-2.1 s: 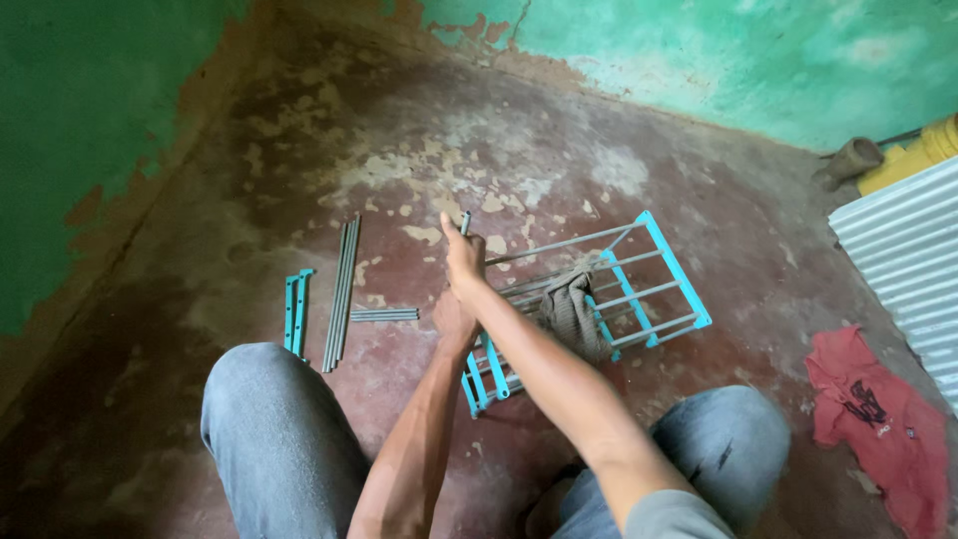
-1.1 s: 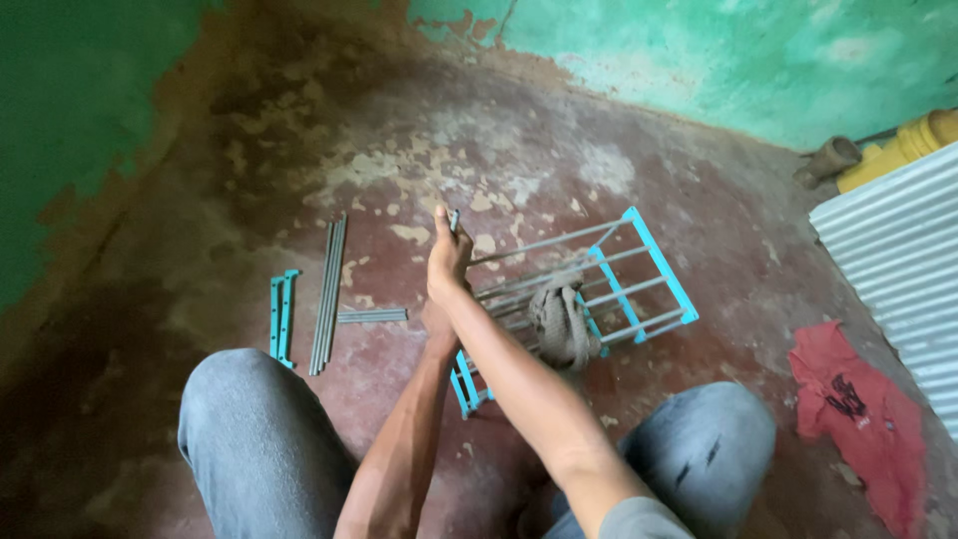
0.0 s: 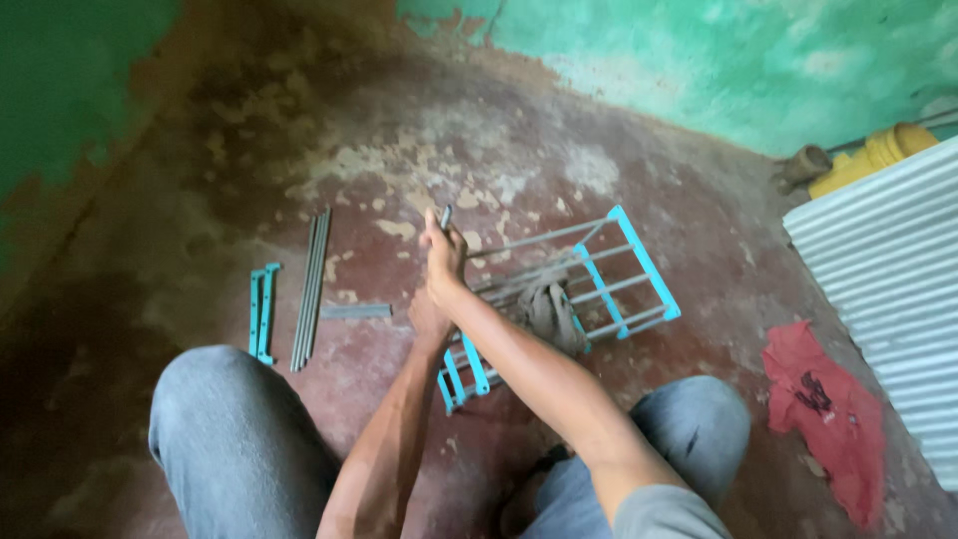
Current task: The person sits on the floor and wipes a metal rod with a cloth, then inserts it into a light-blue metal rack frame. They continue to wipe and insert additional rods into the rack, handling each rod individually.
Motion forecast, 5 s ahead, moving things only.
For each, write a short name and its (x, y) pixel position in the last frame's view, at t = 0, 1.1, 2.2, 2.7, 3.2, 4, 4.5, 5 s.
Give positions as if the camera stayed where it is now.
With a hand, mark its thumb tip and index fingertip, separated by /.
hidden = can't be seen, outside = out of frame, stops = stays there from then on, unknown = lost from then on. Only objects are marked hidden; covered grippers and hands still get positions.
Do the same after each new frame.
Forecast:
left hand: (458, 293)/(442, 292) (455, 281)/(429, 270) (450, 287)/(439, 295) (453, 276)/(426, 265) (451, 281)/(433, 273) stops
right hand: (432, 219)/(432, 244) (417, 227)/(421, 237) (426, 207)/(422, 239) (416, 222)/(422, 240) (429, 247)/(434, 250) (428, 244)/(435, 244) (426, 246)/(438, 248) (456, 234)/(443, 238)

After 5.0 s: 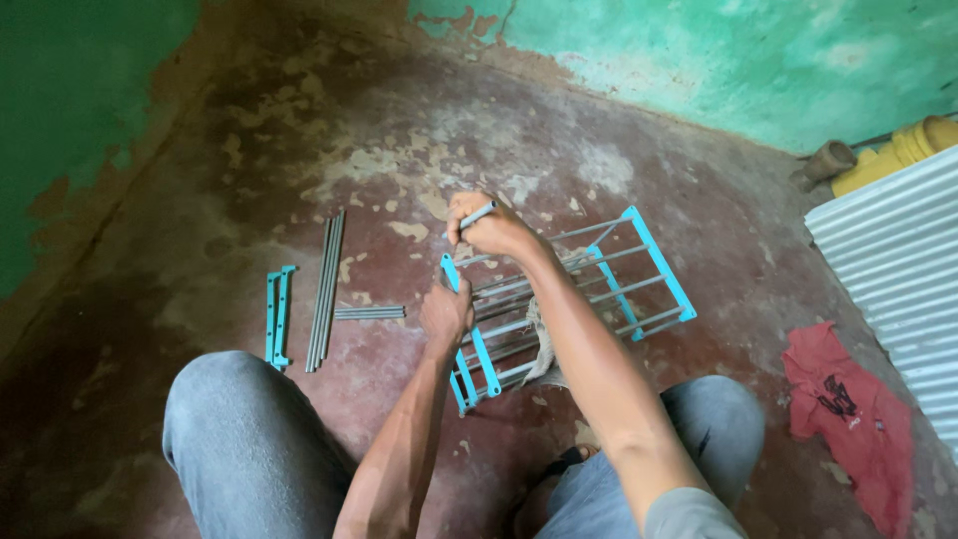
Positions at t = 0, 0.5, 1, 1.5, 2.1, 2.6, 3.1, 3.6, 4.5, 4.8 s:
short grey metal rod: (469, 220) (482, 284) (482, 297) (524, 296) (515, 264) (492, 257) (488, 254) (486, 250) (486, 250) (493, 255)
grey-beige knitted cloth: (542, 338) (542, 338) (542, 338) (542, 338) (560, 322) (562, 303) (575, 296) (568, 291) (560, 302) (591, 291)
left hand: (466, 280)/(443, 273) (444, 268)/(430, 263) (436, 255)/(471, 270) (503, 308)/(494, 320) (502, 271)/(528, 286) (490, 271)/(502, 275) (512, 278)/(512, 266) (498, 261)/(490, 280) (483, 252)/(503, 284) (486, 254)/(501, 292)
right hand: (467, 236)/(455, 240) (473, 311)/(469, 311) (496, 323)/(506, 323) (533, 305)/(535, 279) (540, 314)/(549, 296) (569, 278)/(564, 276) (585, 269)/(567, 244) (593, 266)/(581, 255) (596, 262)/(570, 253) (630, 242)/(618, 236)

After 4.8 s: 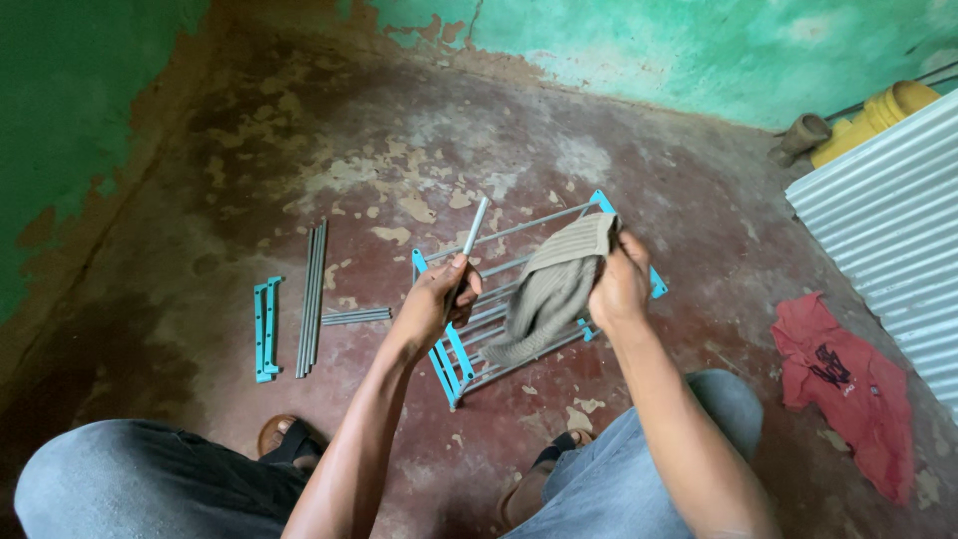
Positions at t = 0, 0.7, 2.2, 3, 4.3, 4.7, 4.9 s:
short grey metal rod: (465, 255) (501, 269) (470, 256) (446, 257) stops
grey-beige knitted cloth: (554, 284) (556, 293) (522, 315) (498, 310) (478, 333) (482, 328) (472, 330)
left hand: (458, 254)/(475, 291) (483, 286)/(491, 310) (444, 266)/(444, 227) (433, 242)/(443, 244) (459, 263)/(462, 262) stops
right hand: (604, 232)/(592, 226) (550, 251)/(550, 237) (501, 284)/(494, 293) (489, 291)/(503, 293) (480, 300)/(479, 321) (495, 299)/(480, 307) (483, 300)/(478, 304)

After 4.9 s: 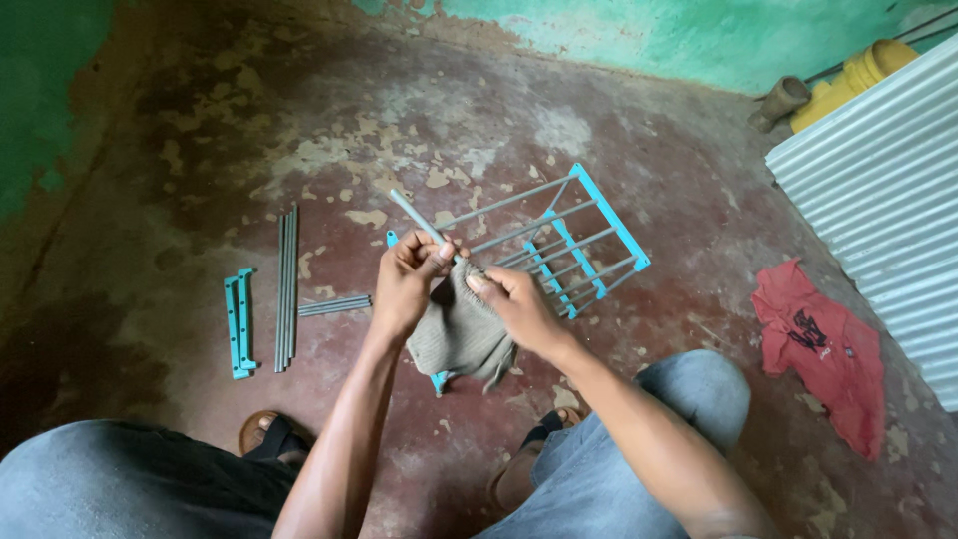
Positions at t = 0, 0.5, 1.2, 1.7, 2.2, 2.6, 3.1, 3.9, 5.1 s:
left hand: (450, 248)/(452, 247) (453, 248)/(458, 248) (442, 236)/(446, 242) (446, 244)/(453, 251) (451, 246)/(455, 246) (451, 250)/(452, 249) (459, 243)/(446, 256) (460, 253)/(457, 260) (461, 265)/(466, 264)
right hand: (471, 285)/(466, 289) (483, 282)/(470, 295) (466, 285)/(484, 303) (459, 291)/(470, 311) (468, 287)/(478, 308) (467, 289)/(482, 308) (469, 293)/(489, 302) (479, 281)/(463, 289) (487, 288)/(465, 297)

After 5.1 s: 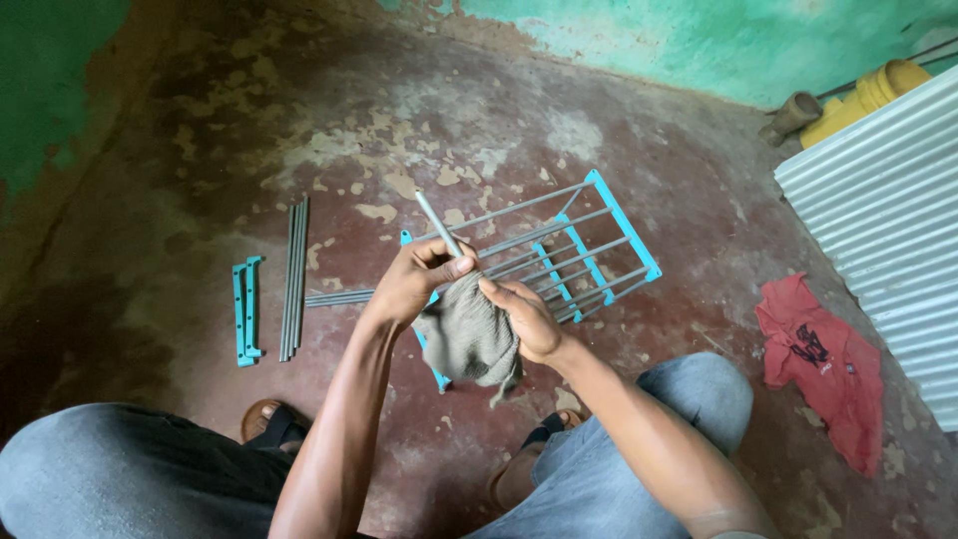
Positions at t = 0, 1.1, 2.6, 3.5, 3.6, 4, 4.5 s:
short grey metal rod: (452, 244) (442, 262) (446, 274) (450, 274) stops
left hand: (471, 262)/(475, 261) (430, 228)/(434, 238) (419, 228)/(427, 235) (444, 237)/(436, 253) (427, 237)/(443, 241) (450, 239)/(437, 259) (448, 244)/(434, 261)
right hand: (493, 287)/(471, 295) (470, 292)/(464, 315) (462, 300)/(456, 322) (460, 298)/(464, 322) stops

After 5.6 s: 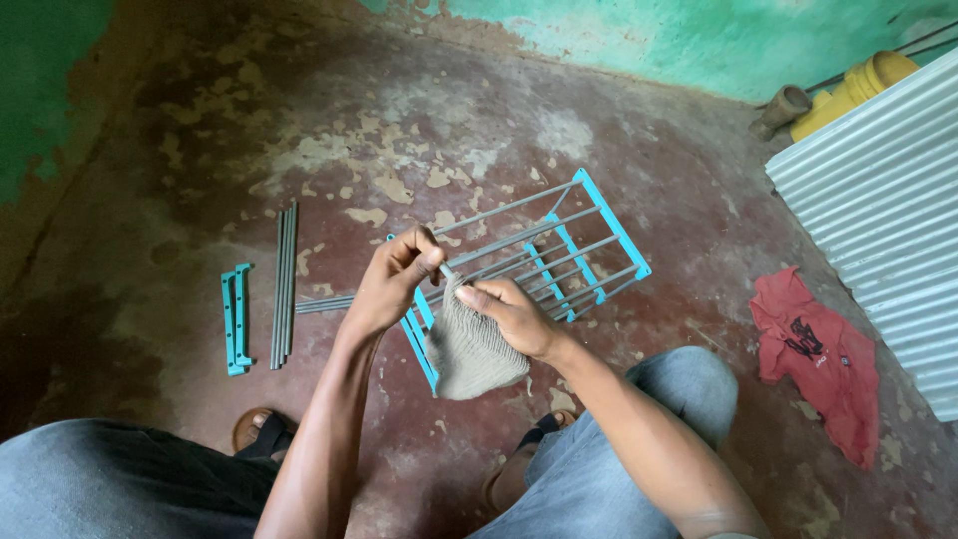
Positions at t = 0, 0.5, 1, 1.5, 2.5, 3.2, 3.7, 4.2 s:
short grey metal rod: (449, 274) (451, 278) (461, 268) (444, 264) (412, 258) (412, 202) (480, 239) (475, 271)
grey-beige knitted cloth: (474, 344) (470, 349) (479, 343) (479, 347) (467, 336) (480, 312) (496, 298) (493, 314)
left hand: (440, 249)/(431, 266) (462, 258)/(430, 271) (454, 260)/(466, 262) (467, 263)/(445, 271) (349, 205)/(374, 246) (405, 224)/(415, 241) (467, 252)/(461, 267) (472, 279)/(456, 281)
right hand: (463, 291)/(460, 318) (458, 300)/(468, 323) (471, 283)/(463, 304) (462, 292)/(476, 311) (454, 303)/(487, 315) (495, 268)/(501, 269) (521, 247)/(517, 226) (504, 270)/(486, 254)

